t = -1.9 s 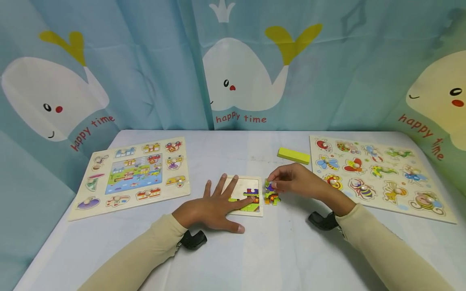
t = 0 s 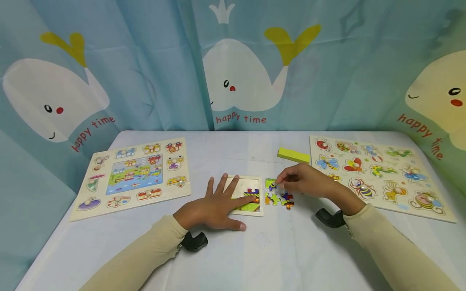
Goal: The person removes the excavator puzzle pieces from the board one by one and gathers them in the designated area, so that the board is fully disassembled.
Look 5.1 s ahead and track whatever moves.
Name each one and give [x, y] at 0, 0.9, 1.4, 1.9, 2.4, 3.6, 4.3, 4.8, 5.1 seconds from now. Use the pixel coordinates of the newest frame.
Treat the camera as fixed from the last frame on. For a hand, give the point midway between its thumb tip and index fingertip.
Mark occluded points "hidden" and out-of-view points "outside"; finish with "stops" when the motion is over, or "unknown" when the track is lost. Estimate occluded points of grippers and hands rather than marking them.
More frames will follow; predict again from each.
purple jigsaw piece with striped band: [252, 193] [252, 193] [252, 193] [252, 192] [251, 192] [252, 189] [264, 191] [279, 192] [289, 193]
right hand: [289, 187] [267, 184] [263, 184] [261, 185] [260, 186] [259, 187] [272, 188] [287, 189] [297, 191]

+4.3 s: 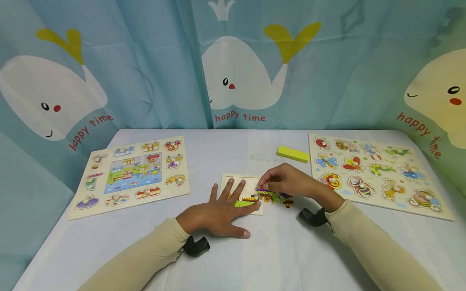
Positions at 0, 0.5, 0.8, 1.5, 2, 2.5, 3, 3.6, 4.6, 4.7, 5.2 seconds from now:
purple jigsaw piece with striped band: [264, 190] [278, 191] [288, 192] [299, 197] [301, 198] stops
right hand: [272, 187] [287, 188] [296, 189] [306, 193] [306, 195] [308, 193] [306, 185] [287, 181] [250, 186] [248, 187] [241, 190]

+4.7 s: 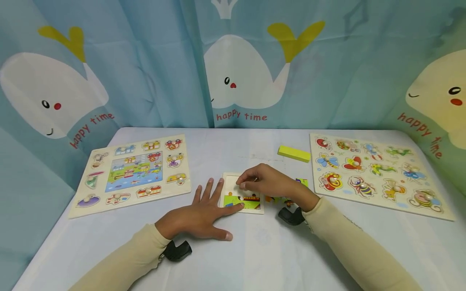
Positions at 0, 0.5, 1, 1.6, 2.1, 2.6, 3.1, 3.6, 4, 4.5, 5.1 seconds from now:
green corner jigsaw piece with blue patch: [229, 200] [229, 200] [230, 200] [230, 199] [230, 199] [231, 198] [239, 196] [254, 198] [265, 205] [272, 215] [273, 214]
right hand: [249, 186] [242, 190] [241, 192] [239, 189] [239, 190] [240, 192] [247, 188] [263, 191] [273, 198] [279, 209] [281, 206]

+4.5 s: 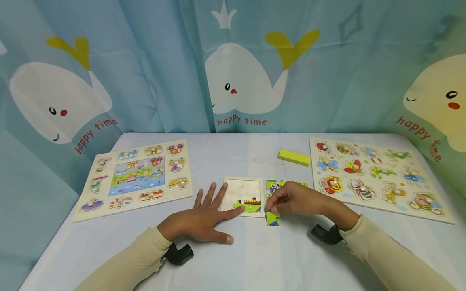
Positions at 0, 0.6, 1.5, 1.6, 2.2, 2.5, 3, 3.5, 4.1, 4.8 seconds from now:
right hand: [280, 212] [281, 209] [275, 199] [273, 197] [259, 193] [256, 194] [252, 196] [251, 194] [250, 203] [254, 209]

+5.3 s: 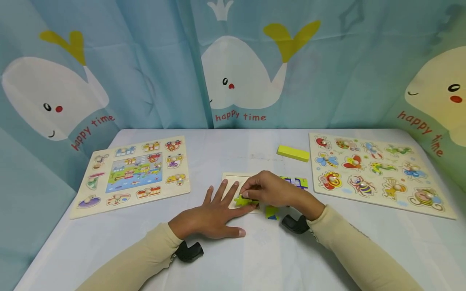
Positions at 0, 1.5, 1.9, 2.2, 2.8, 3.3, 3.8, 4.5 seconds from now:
green edge jigsaw piece with side tabs: [244, 200] [280, 202] [288, 212] stops
right hand: [252, 198] [288, 199] [295, 209] [296, 211] [298, 209] [298, 204] [283, 195] [265, 190]

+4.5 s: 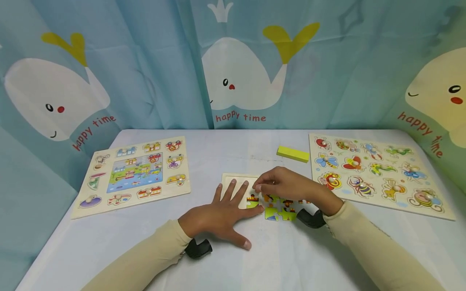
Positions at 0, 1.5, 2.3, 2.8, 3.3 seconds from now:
green corner jigsaw piece with orange stripe: [253, 201] [252, 201] [255, 194] [272, 194] hidden
right hand: [265, 191] [262, 195] [263, 189] [281, 188] unknown

